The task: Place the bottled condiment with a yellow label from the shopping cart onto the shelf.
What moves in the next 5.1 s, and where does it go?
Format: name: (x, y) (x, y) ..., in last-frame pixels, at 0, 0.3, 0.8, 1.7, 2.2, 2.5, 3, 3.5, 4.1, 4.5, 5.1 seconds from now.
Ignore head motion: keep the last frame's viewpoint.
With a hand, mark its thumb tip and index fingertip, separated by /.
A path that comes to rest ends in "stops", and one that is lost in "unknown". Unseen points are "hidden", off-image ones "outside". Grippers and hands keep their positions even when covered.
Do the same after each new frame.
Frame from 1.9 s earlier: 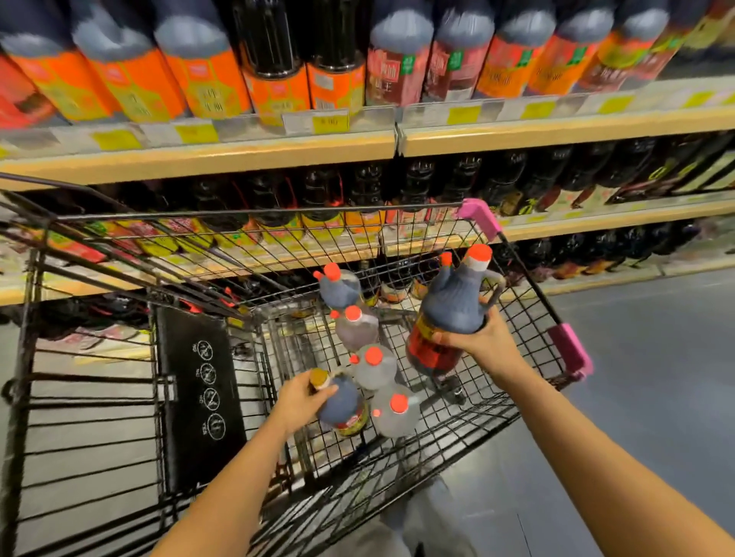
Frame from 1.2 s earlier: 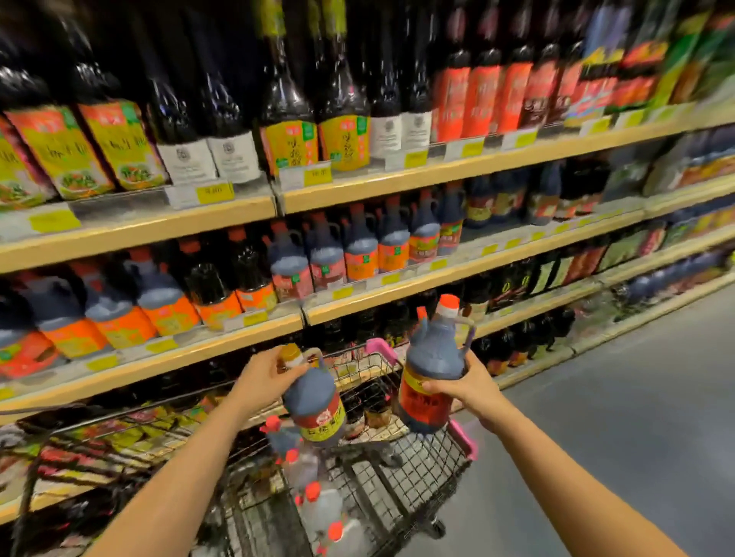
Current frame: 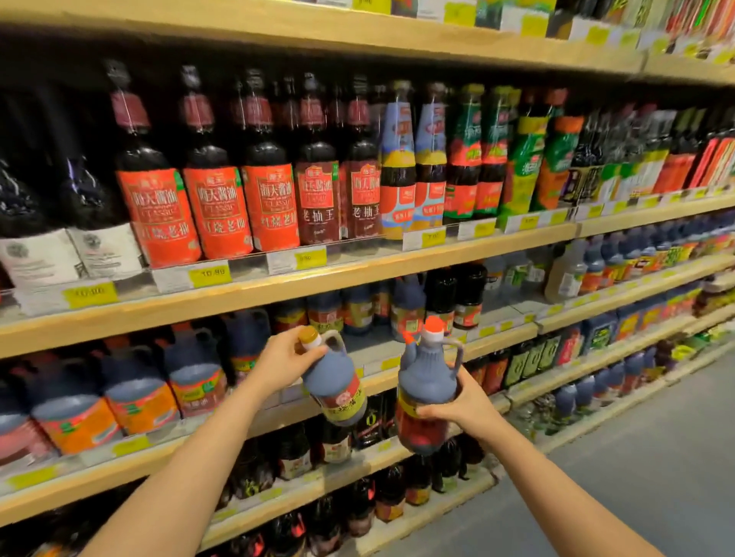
dark soy sauce jug with red cap and red-yellow label: (426, 390) (404, 361) (387, 354) (300, 339) stops
dark soy sauce jug with gold cap and yellow label: (332, 379) (313, 379) (285, 440) (227, 457) (236, 455) (268, 441) (367, 372) (341, 328) stops
left hand: (327, 345)/(318, 351) (303, 348)/(297, 353) (267, 410)/(261, 421) (210, 432)/(208, 431) (223, 425)/(223, 428) (262, 404)/(255, 413) (361, 343)/(359, 336) (291, 386)/(285, 375) (295, 400)/(290, 390) (288, 510)/(282, 499) outside
right hand: (415, 410)/(427, 365) (398, 377)/(403, 338) (390, 376)/(385, 335) (299, 360)/(309, 355) (299, 359)/(308, 343) (334, 405)/(324, 357) (368, 406)/(367, 357) (337, 350)/(352, 334) (348, 353)/(358, 331) (361, 417)/(356, 406) outside

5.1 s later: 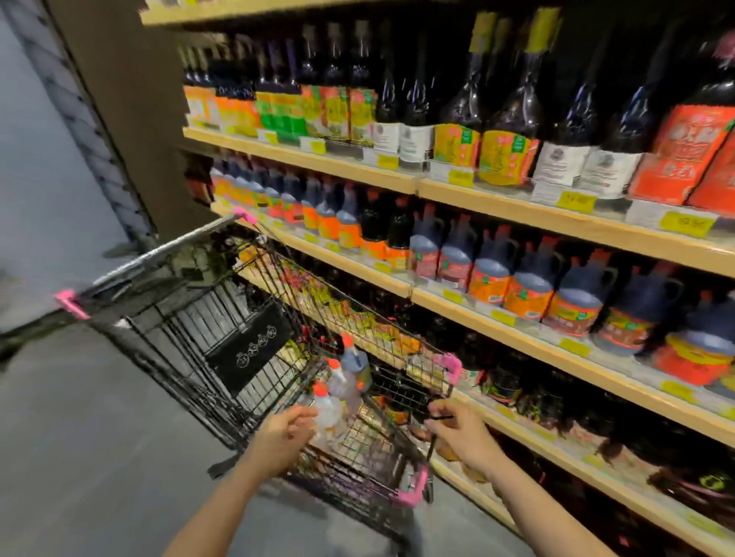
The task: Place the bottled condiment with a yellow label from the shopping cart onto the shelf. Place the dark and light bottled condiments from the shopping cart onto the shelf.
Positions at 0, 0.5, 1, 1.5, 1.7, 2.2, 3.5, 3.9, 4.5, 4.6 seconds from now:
dark soy sauce jug with red cap and olive-red label: (355, 362) (355, 362) (355, 362) (348, 345) (344, 316) (347, 290) (399, 373) (421, 358) outside outside
rice vinegar jug with pale yellow label: (342, 387) (342, 387) (342, 387) (342, 387) (342, 387) (342, 387) (354, 365) (376, 324) (520, 439) (549, 459)
left hand: (310, 433)/(318, 422) (294, 337)/(298, 332) (306, 341)/(308, 337) (314, 352)/(320, 340) (322, 332)/(332, 310) (327, 312)/(337, 292) (360, 352)/(351, 343) (383, 305)/(379, 300) (546, 415)/(534, 399) (585, 432)/(566, 414)
right hand: (425, 423)/(427, 411) (362, 345)/(369, 341) (344, 344)/(355, 338) (343, 331)/(346, 325) (338, 290)/(340, 287) (325, 277)/(342, 265) (378, 362)/(404, 367) (402, 351)/(433, 347) outside outside

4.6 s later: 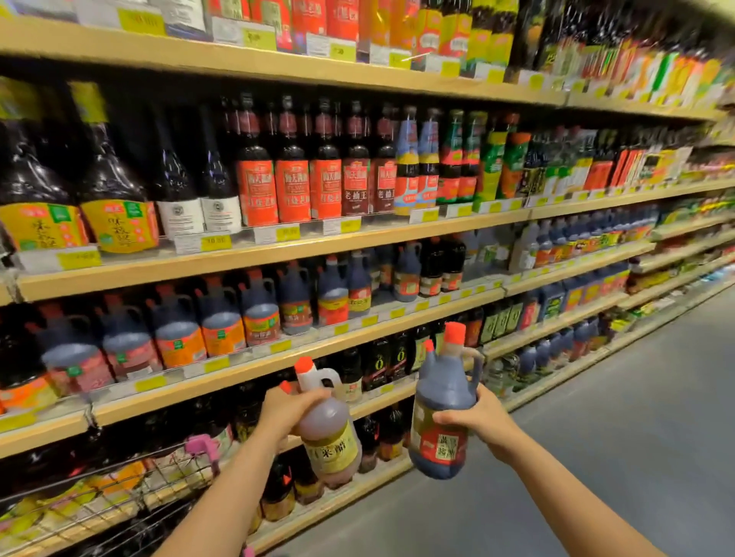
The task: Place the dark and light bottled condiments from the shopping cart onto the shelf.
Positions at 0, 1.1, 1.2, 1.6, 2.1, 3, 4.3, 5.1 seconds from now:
dark soy sauce jug with red cap and olive-red label: (443, 404) (400, 270) (395, 273) (387, 280) stops
rice vinegar jug with pale yellow label: (326, 426) (356, 341) (358, 341) (361, 347) (385, 344) (505, 307) (504, 254) (477, 259)
left hand: (331, 389)/(314, 389) (361, 323)/(349, 327) (363, 321)/(348, 330) (366, 331)/(355, 336) (391, 323)/(373, 332) (515, 295)/(473, 292) (477, 290)/(463, 279) (476, 292)/(464, 285)
right hand: (435, 417)/(437, 383) (402, 284)/(401, 265) (396, 287)/(394, 272) (389, 287)/(389, 269) (403, 285)/(406, 265) (507, 324)/(496, 301) (503, 269)/(503, 250) (475, 272)/(480, 261)

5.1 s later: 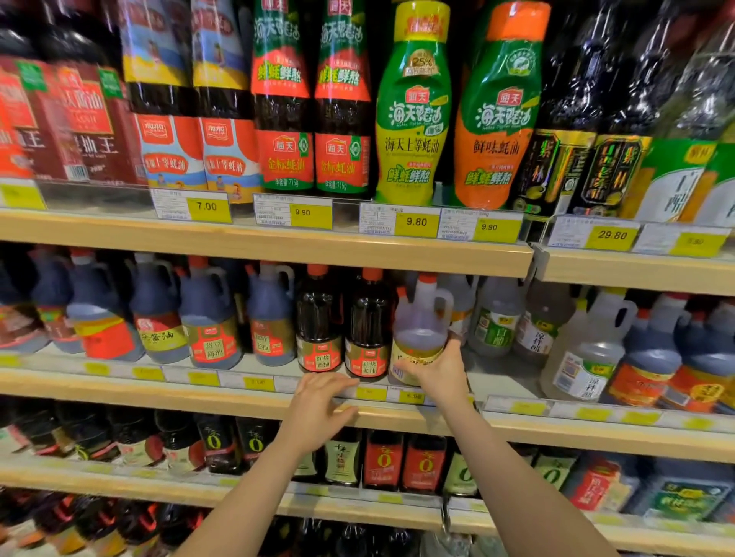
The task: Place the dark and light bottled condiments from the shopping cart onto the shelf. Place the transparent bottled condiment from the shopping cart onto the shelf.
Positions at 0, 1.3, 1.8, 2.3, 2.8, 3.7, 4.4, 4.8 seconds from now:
right hand: (394, 361)/(436, 339) outside outside outside outside outside outside outside

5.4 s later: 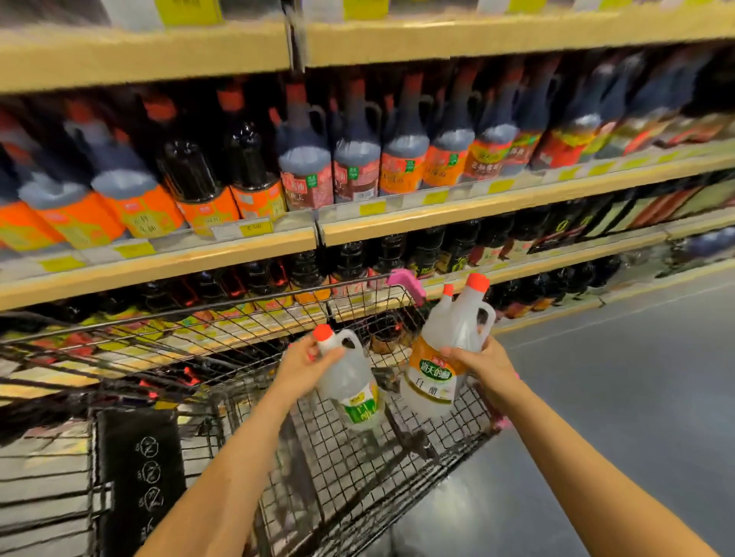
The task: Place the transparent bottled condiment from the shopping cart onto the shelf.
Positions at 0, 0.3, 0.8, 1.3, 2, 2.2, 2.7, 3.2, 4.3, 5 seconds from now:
clear white vinegar jug with orange label: (446, 349) (583, 358) outside outside outside outside outside outside outside outside
clear white vinegar jug with green label: (348, 380) (448, 347) (734, 352) outside outside outside outside outside outside outside
left hand: (349, 347)/(337, 344) (475, 305)/(461, 294) outside outside outside outside outside outside outside outside
right hand: (436, 356)/(442, 335) (595, 365)/(577, 330) outside outside outside outside outside outside outside outside

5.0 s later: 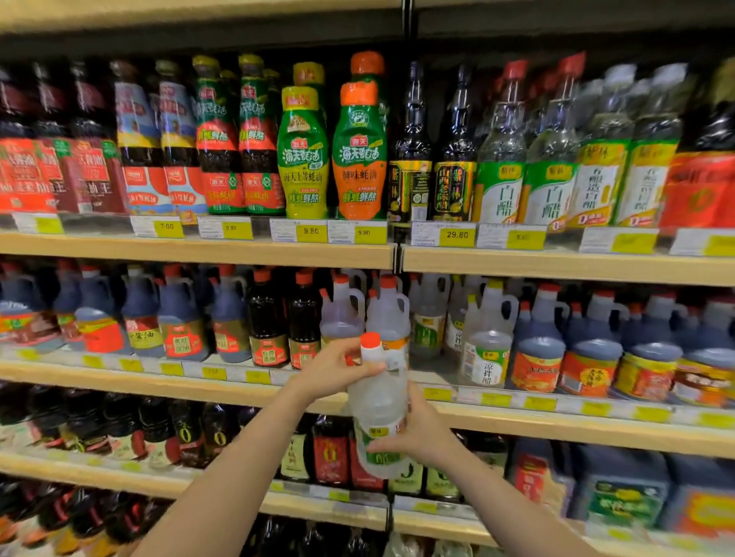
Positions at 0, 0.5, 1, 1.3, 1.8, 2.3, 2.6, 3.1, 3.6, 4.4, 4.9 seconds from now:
clear white vinegar jug with green label: (379, 408) (446, 323) (432, 329) (433, 331) (432, 332) (435, 331) (436, 331) (436, 331) (435, 330) (437, 323) (437, 323)
left hand: (384, 364)/(388, 359) (381, 344)/(374, 320) (393, 371)/(389, 332) (396, 373)/(395, 334) (399, 366)/(397, 330) (409, 363)/(399, 330) (409, 354)/(403, 314) (408, 354)/(404, 311) (403, 361)/(401, 319) (366, 357)/(322, 337) (355, 356)/(312, 333)
right hand: (366, 441)/(385, 378) (421, 337)/(457, 304) (413, 349)/(444, 335) (419, 344)/(447, 341) (437, 343)/(454, 318) (414, 344)/(447, 336) (415, 342)/(449, 338) (415, 343)/(445, 342) (419, 341)/(449, 340) (376, 341)/(397, 317) (376, 336)/(396, 321)

